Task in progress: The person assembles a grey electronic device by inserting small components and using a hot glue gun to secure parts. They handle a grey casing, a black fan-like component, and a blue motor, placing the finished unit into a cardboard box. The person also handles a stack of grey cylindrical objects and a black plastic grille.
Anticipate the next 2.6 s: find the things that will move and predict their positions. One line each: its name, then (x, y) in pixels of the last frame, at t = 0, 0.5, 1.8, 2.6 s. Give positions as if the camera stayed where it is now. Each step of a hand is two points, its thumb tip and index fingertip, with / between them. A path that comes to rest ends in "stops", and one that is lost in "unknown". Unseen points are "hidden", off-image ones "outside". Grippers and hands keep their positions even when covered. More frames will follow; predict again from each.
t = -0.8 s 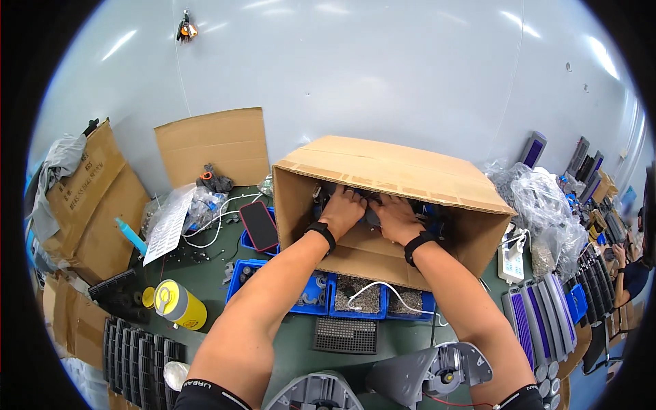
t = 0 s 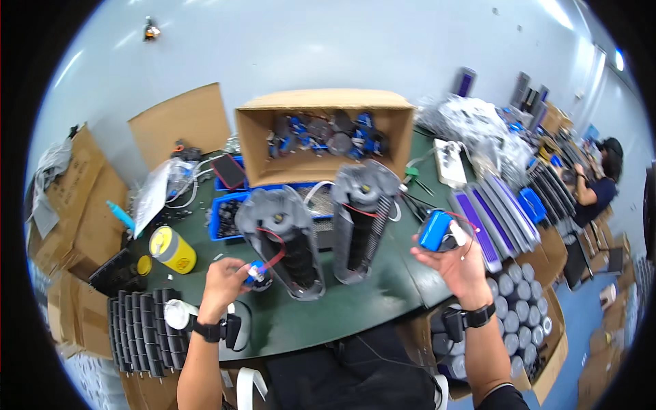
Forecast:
grey cap with blue battery pack: (438, 233) (372, 333) (329, 335) (300, 326)
left hand: (248, 267)/(245, 267) (353, 355)/(330, 313) (303, 310)/(338, 304) (272, 306)/(305, 303)
right hand: (458, 222)/(431, 223) (365, 347)/(360, 325) (339, 341)/(319, 336) (339, 342)/(337, 324)

